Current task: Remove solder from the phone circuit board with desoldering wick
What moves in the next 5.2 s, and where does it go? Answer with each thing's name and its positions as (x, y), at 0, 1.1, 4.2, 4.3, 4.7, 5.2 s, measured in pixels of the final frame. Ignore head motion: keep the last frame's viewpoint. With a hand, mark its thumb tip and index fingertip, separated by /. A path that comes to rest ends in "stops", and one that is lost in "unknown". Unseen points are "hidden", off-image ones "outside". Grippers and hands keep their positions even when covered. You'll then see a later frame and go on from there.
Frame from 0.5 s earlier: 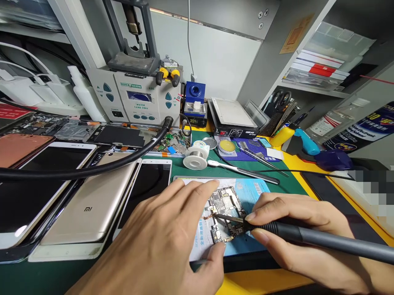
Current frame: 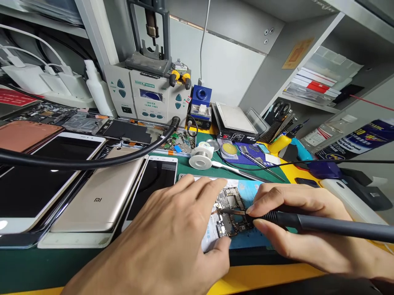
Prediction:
right hand: (255, 224)/(253, 224) (242, 216)/(246, 211) (257, 215)/(259, 218) (257, 214)/(258, 217) (256, 216)/(259, 220) (255, 216)/(257, 218)

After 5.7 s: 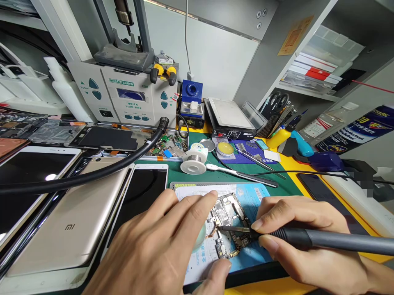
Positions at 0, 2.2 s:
black and grey soldering iron: (308, 238) (334, 196)
green desoldering wick spool: (200, 237) (170, 210)
left hand: (205, 244)/(217, 198) (185, 215)/(176, 197)
right hand: (258, 232)/(261, 240) (281, 201)/(276, 208)

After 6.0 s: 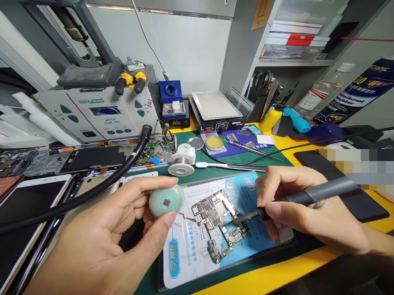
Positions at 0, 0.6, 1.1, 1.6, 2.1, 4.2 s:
black and grey soldering iron: (305, 197) (302, 210) (301, 201) (294, 203) (295, 214) (279, 232)
green desoldering wick spool: hidden (169, 200) (167, 210) (171, 220) (175, 219) (174, 217)
right hand: (257, 206)/(268, 212) (256, 220)/(267, 227) (257, 207)/(265, 214) (250, 209)/(251, 209) (249, 223)/(253, 223) (239, 238)/(236, 233)

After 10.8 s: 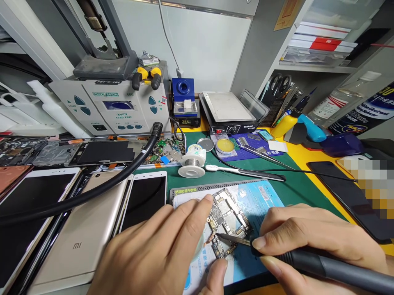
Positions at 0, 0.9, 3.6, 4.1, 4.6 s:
black and grey soldering iron: (314, 265) (316, 269) hidden hidden (307, 277)
green desoldering wick spool: (199, 246) (188, 239) (189, 228) (190, 229) (185, 229)
left hand: (207, 239)/(210, 200) (190, 242)/(200, 200) (197, 241)/(200, 202) (200, 238)/(203, 201) (188, 233)/(201, 202)

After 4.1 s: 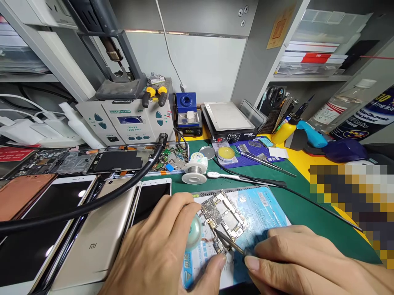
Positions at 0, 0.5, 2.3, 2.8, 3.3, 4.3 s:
black and grey soldering iron: hidden (300, 278) (303, 266) (307, 266) (311, 250) (309, 233)
green desoldering wick spool: (193, 232) (188, 232) hidden hidden (185, 225) (183, 216)
left hand: (202, 241)/(205, 206) (190, 236)/(202, 207) unknown

